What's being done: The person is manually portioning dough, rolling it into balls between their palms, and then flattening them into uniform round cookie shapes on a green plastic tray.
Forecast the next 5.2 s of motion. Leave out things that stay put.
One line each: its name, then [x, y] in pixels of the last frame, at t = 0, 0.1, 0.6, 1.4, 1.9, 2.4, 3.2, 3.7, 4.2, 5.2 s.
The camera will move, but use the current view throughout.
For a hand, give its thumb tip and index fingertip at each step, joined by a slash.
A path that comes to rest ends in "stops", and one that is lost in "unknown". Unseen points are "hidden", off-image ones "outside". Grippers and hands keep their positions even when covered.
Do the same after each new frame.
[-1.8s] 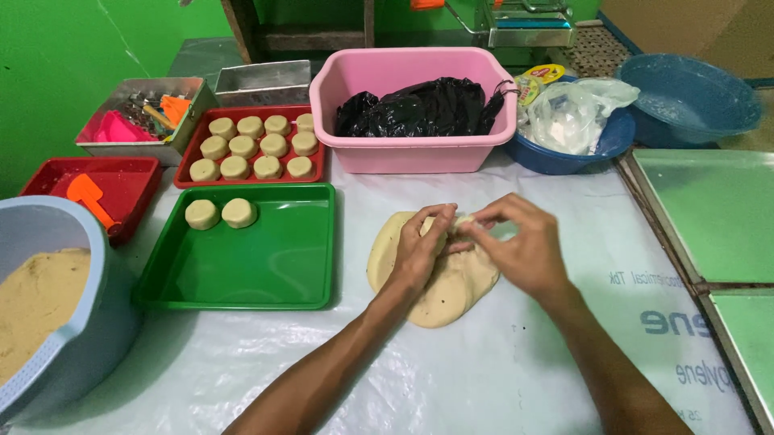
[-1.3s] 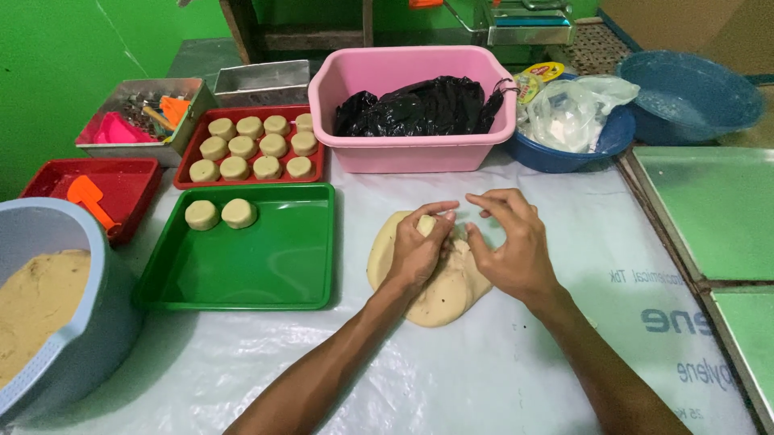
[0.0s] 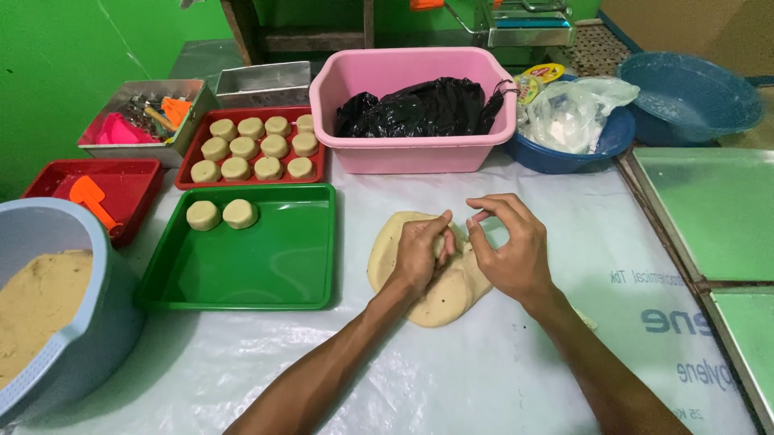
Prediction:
small round dough piece: [437, 243] [436, 243] [433, 230] [523, 211] [500, 236] [447, 230] [434, 232] [465, 245] [436, 252] hidden
left hand: [447, 213]/[453, 251] [447, 211]/[448, 254] [430, 197]/[446, 221] [425, 196]/[460, 211] [432, 202]/[456, 215] [440, 204]/[457, 193] [467, 212]/[457, 250] [439, 200]/[467, 201] [390, 173]/[441, 167] [469, 307]/[454, 183]
right hand: [472, 220]/[467, 205] [470, 221]/[465, 206] [447, 243]/[447, 210] [505, 198]/[496, 174] [474, 215]/[481, 249] [440, 254]/[436, 216] [459, 243]/[458, 202] [444, 239]/[447, 208] [428, 246]/[422, 208] [486, 204]/[453, 165]

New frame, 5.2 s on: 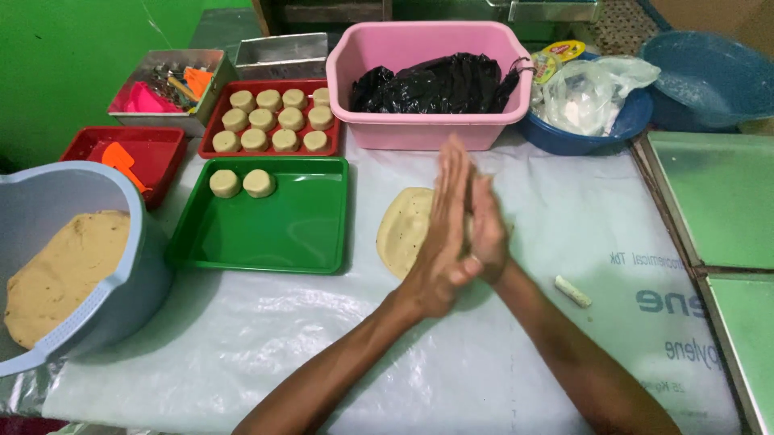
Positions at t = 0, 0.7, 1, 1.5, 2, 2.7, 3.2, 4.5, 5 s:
small round dough piece: hidden [418, 224] [457, 224] [425, 220] [398, 227] [418, 230] [412, 231] [447, 227] [437, 216]
left hand: [474, 270]/[464, 151] [392, 179]/[389, 110] [454, 259]/[434, 162] [442, 228]/[390, 140] [375, 193]/[353, 118] [432, 195]/[372, 140] [407, 198]/[369, 128] [451, 225]/[420, 171] [449, 229]/[412, 165]
right hand: [496, 174]/[464, 134] [438, 211]/[408, 173] [488, 194]/[462, 116] [481, 210]/[421, 159] [409, 225]/[403, 181] [443, 218]/[410, 166] [437, 226]/[415, 185] [419, 246]/[420, 192] [432, 242]/[418, 183]

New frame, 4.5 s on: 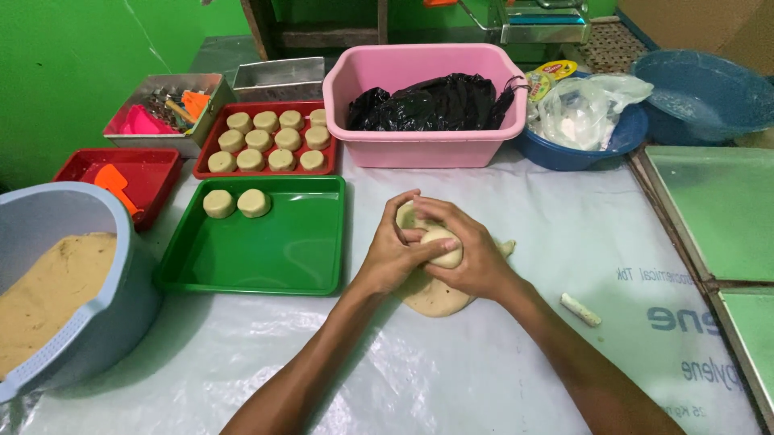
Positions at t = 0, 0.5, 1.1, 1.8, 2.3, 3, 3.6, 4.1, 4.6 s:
small round dough piece: [443, 248] [433, 237] [437, 245] [435, 245] [430, 233] [440, 245] [446, 245] [424, 224] [423, 237]
left hand: [447, 245]/[416, 193] [445, 249]/[409, 187] [452, 256]/[419, 197] [435, 234]/[402, 193] [433, 237]/[404, 196] [447, 258]/[411, 188] [446, 240]/[419, 200] [402, 208]/[400, 192] [415, 211]/[403, 204]
right hand: [416, 266]/[415, 214] [428, 262]/[413, 204] [417, 263]/[416, 239] [413, 265]/[408, 222] [414, 259]/[416, 207] [417, 260]/[418, 235] [422, 258]/[425, 238] [414, 237]/[416, 205] [421, 244]/[419, 221]

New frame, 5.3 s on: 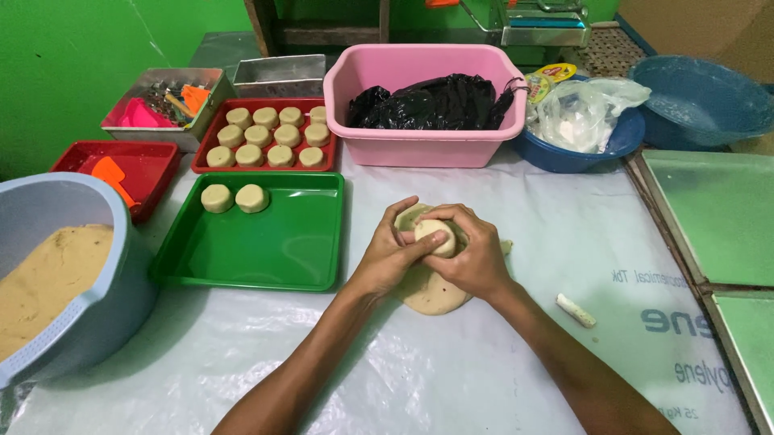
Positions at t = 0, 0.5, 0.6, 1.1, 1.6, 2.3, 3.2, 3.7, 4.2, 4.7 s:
small round dough piece: [435, 237] [441, 238] [436, 234] [440, 245] [438, 241] [431, 242] [435, 230] [426, 221] [416, 227] [438, 244]
left hand: [438, 233]/[412, 199] [448, 253]/[419, 194] [443, 249]/[413, 190] [442, 246]/[416, 195] [443, 253]/[412, 190] [433, 233]/[406, 189] [447, 249]/[406, 186] [394, 199]/[393, 204] [428, 228]/[398, 195] [442, 251]/[410, 193]
right hand: [420, 250]/[423, 220] [413, 255]/[421, 228] [416, 264]/[411, 211] [414, 261]/[419, 228] [417, 261]/[416, 220] [420, 260]/[405, 212] [419, 260]/[423, 199] [420, 235]/[425, 202] [413, 255]/[415, 191] [406, 261]/[410, 224]

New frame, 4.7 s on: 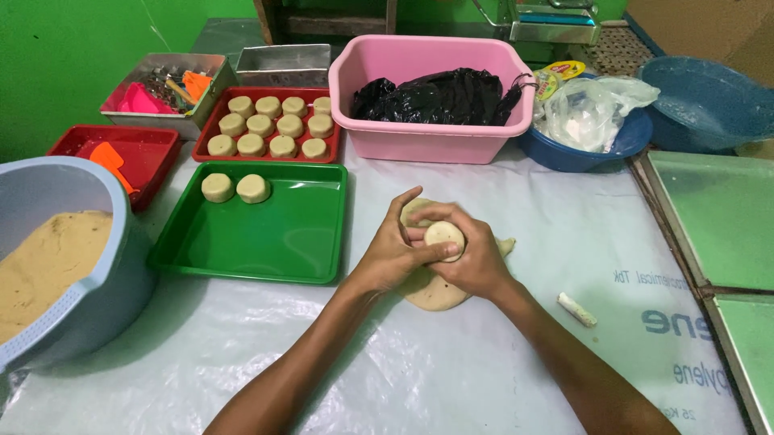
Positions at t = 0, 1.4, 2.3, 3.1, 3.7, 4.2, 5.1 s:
small round dough piece: [444, 240] [280, 196] [297, 190] stops
small beige dough lump: hidden hidden hidden hidden hidden [503, 240] [523, 225]
left hand: [449, 247]/[416, 188] [424, 259]/[421, 241] [454, 255]/[443, 209] [495, 294]/[485, 213] [512, 301]/[485, 213] [506, 280]/[496, 238] [498, 262]/[500, 245]
right hand: [413, 257]/[418, 220] [276, 215]/[263, 187] [432, 185]/[428, 172] [483, 240]/[502, 246] [482, 233]/[502, 247] [489, 215]/[505, 239] [522, 196]/[521, 212]

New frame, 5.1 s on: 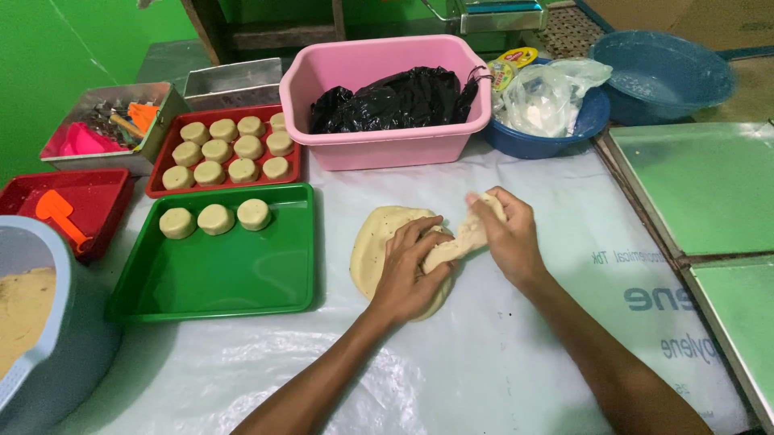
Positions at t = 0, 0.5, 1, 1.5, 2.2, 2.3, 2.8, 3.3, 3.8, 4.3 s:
small beige dough lump: [475, 225] [467, 220] [462, 218] [463, 234] [510, 217] [512, 216] [498, 227] [404, 238] [370, 229] [391, 241]
left hand: [454, 265]/[455, 247] [451, 248]/[438, 246] [443, 243]/[440, 248] [445, 244]/[441, 253] [456, 256]/[446, 245] [458, 259]/[448, 247] [443, 250]/[431, 230] [422, 238]/[415, 205] [399, 209]/[398, 223] [412, 225]/[411, 253]
right hand: [472, 195]/[473, 211] [452, 235]/[461, 218] [444, 259]/[452, 202] [448, 249]/[439, 232] [518, 181]/[493, 196] [521, 168]/[507, 218] [505, 182]/[494, 228] [410, 267]/[415, 220] [409, 263]/[407, 214] [424, 247]/[420, 214]

